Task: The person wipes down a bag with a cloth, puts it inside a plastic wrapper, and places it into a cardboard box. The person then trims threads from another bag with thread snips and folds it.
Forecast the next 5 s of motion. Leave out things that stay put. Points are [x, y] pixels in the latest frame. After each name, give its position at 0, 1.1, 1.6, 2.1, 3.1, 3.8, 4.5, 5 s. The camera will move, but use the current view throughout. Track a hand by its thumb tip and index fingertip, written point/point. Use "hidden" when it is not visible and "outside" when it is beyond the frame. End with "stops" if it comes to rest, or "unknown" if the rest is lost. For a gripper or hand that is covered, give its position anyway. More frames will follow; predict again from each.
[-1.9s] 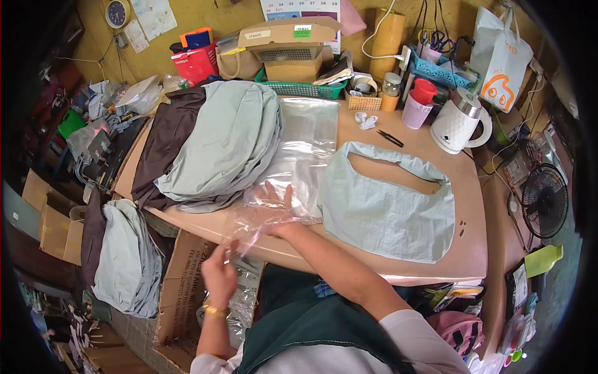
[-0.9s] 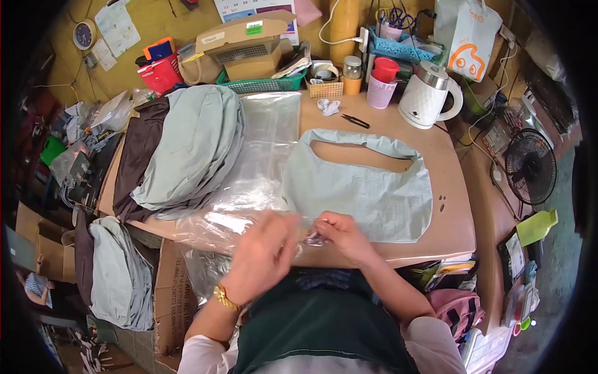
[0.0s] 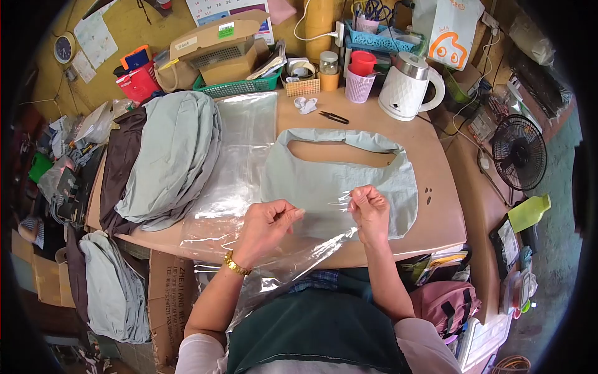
clear plastic wrapper: [285, 252] [270, 257] [255, 267] [269, 261] [267, 255] [300, 255] [286, 263] [284, 259]
left hand: [302, 211]/[298, 218] [297, 197]/[305, 209] [310, 206]/[313, 226] [304, 214]/[302, 214] [314, 213]/[302, 219] [309, 229]/[306, 230] [282, 206]/[291, 223] [280, 215]/[282, 220]
right hand: [354, 189]/[354, 198] [322, 200]/[329, 206] [290, 227]/[310, 235] [330, 189]/[331, 200] [314, 206]/[320, 217] [333, 215]/[341, 193] [267, 237]/[283, 241] [294, 212]/[304, 222]

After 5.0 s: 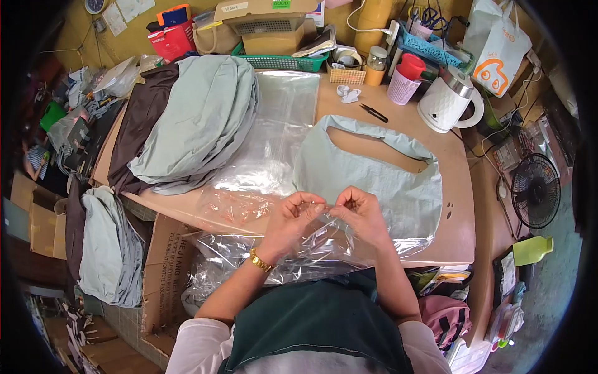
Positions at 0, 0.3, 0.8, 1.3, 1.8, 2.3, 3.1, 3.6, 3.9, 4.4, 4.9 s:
clear plastic wrapper: [313, 248] [313, 250] [312, 247] [310, 247] [277, 226] [312, 223] [342, 222] [326, 220] [330, 220] [338, 220] [341, 223]
left hand: [319, 202]/[318, 208] [313, 201]/[311, 198] [313, 202]/[309, 185] [322, 212]/[322, 214] [221, 129]/[225, 150] [249, 160]/[258, 159] [256, 188]/[274, 190] [278, 168]/[284, 171] [281, 170]/[288, 184] [251, 157]/[272, 164] [263, 163]/[274, 178]
right hand: [333, 201]/[340, 213] [334, 209]/[339, 212] [337, 211]/[340, 212] [334, 209]/[337, 203] [354, 277]/[355, 268] [446, 231]/[429, 222] [429, 221]/[411, 215] [400, 234]/[394, 237] [413, 232]/[397, 239] [412, 238]/[399, 233] [412, 248]/[399, 240]

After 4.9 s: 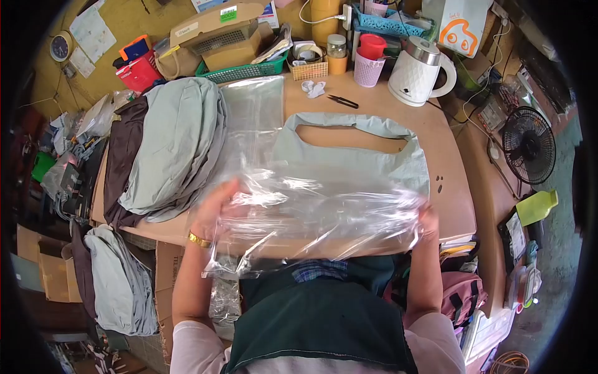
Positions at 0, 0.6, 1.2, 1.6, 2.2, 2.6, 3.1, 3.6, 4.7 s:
clear plastic wrapper: [318, 220] [334, 227] [285, 105] [310, 138] [353, 146] [227, 178] [217, 123] [304, 122] [339, 171]
pale green fabric shoulder bag: [348, 178] [348, 178] [369, 182] [353, 193] [398, 205] [342, 176] [363, 173] [322, 208] [339, 163]
left hand: [231, 177]/[244, 189] [241, 258]/[252, 247] [319, 199]/[311, 183] [342, 208]/[321, 182] [354, 234]/[336, 195] [174, 213]/[165, 228] [176, 150]/[167, 134] [271, 166]/[300, 136] [333, 261]/[361, 221]
right hand: [400, 232]/[386, 226] [423, 207]/[415, 196] [335, 212]/[334, 183] [389, 239]/[401, 207] [374, 181]/[371, 178] [323, 169]/[315, 171] [379, 156]/[375, 148] [333, 166]/[328, 160] [312, 210]/[307, 197]

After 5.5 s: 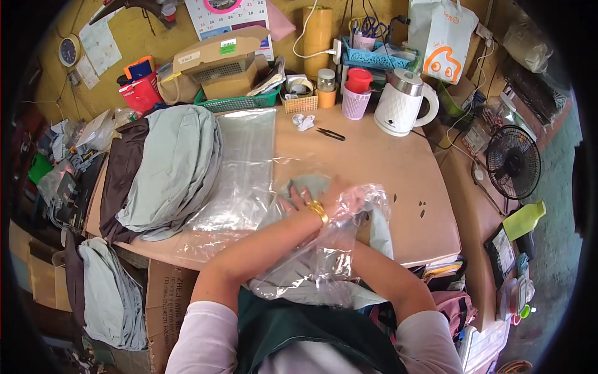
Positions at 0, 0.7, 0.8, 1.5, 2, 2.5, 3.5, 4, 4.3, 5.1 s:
clear plastic wrapper: [322, 234] [372, 204] [369, 204] [372, 215] [354, 237] [349, 230] [359, 225] [351, 230] [351, 231] [334, 222]
pale green fabric shoulder bag: [318, 243] [363, 199] [360, 198] [363, 202] [341, 231] [331, 221] [346, 219] [341, 222] [345, 221] [314, 217]
left hand: [365, 214]/[355, 205] [315, 236]/[296, 215] [322, 243]/[300, 212] [345, 289]/[345, 283] [293, 264]/[304, 278] [315, 289]/[318, 290] [289, 233]/[294, 229] [291, 251]/[293, 241] [259, 245]/[263, 242] [284, 252]/[275, 238]
right hand: [284, 237]/[284, 196] [326, 214]/[328, 188] [323, 206]/[328, 176] [316, 182]/[329, 159] [294, 251]/[289, 222] [328, 202]/[334, 171] [338, 208]/[334, 180] [302, 256]/[285, 237] [301, 224]/[298, 197] [297, 210]/[299, 179]

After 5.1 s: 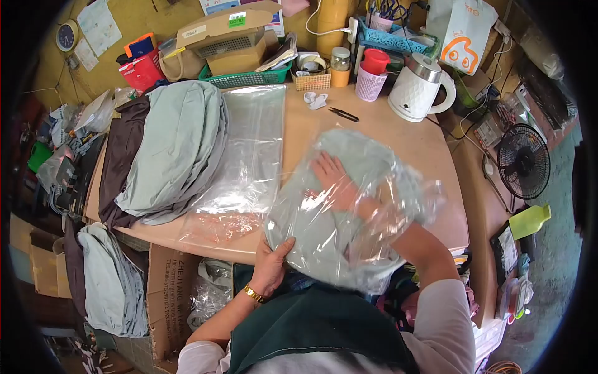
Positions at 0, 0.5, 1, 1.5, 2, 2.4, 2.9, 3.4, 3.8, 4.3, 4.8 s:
clear plastic wrapper: [348, 208] [347, 194] [325, 144] [328, 199] [299, 198] [301, 133] [308, 193] [319, 194] [315, 195] [332, 202] [317, 171]
pale green fabric shoulder bag: [327, 201] [328, 192] [259, 143] [293, 200] [280, 202] [297, 184] [257, 192] [278, 194] [270, 192] [276, 206] [270, 208]
left hand: [295, 239]/[285, 223] [281, 200]/[289, 202] [218, 192]/[232, 186] [275, 203]/[258, 167] [279, 199]/[259, 171] [265, 223]/[266, 209] [219, 228]/[210, 212] [280, 137]/[265, 120] [280, 230]/[265, 192] [372, 179]/[374, 167] [255, 56]/[252, 54]
right hand: [308, 194]/[311, 160] [370, 273]/[368, 250] [432, 176]/[426, 183] [329, 191]/[333, 154] [396, 174]/[401, 168] outside [429, 195]/[439, 174] [421, 216]/[424, 198] [424, 214]/[433, 197] [427, 204]/[427, 194] [460, 161]/[453, 155]

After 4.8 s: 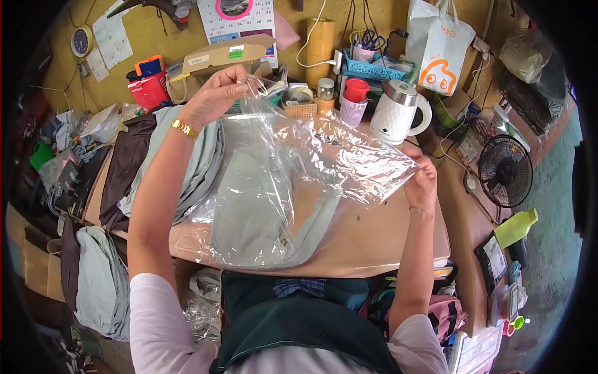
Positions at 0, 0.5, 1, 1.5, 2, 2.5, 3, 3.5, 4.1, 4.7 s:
clear plastic wrapper: [290, 178] [283, 176] [288, 192] [289, 201] [272, 207] [267, 209] stops
left hand: [245, 88]/[243, 87] [195, 75]/[195, 78] [198, 111]/[190, 113] [247, 122]/[242, 115] [310, 193]/[328, 151] [319, 210]/[322, 208] [311, 204]/[309, 204] [312, 215]/[318, 216] [311, 202]/[315, 195] [319, 201]/[312, 200]
right hand: [420, 168]/[414, 164] [404, 158]/[407, 161] [407, 194]/[415, 184] [415, 177]/[413, 167] [353, 171]/[354, 178] [332, 186]/[332, 178] [369, 177]/[365, 172] [329, 179]/[331, 175] [339, 164]/[313, 171] [331, 182]/[339, 166]

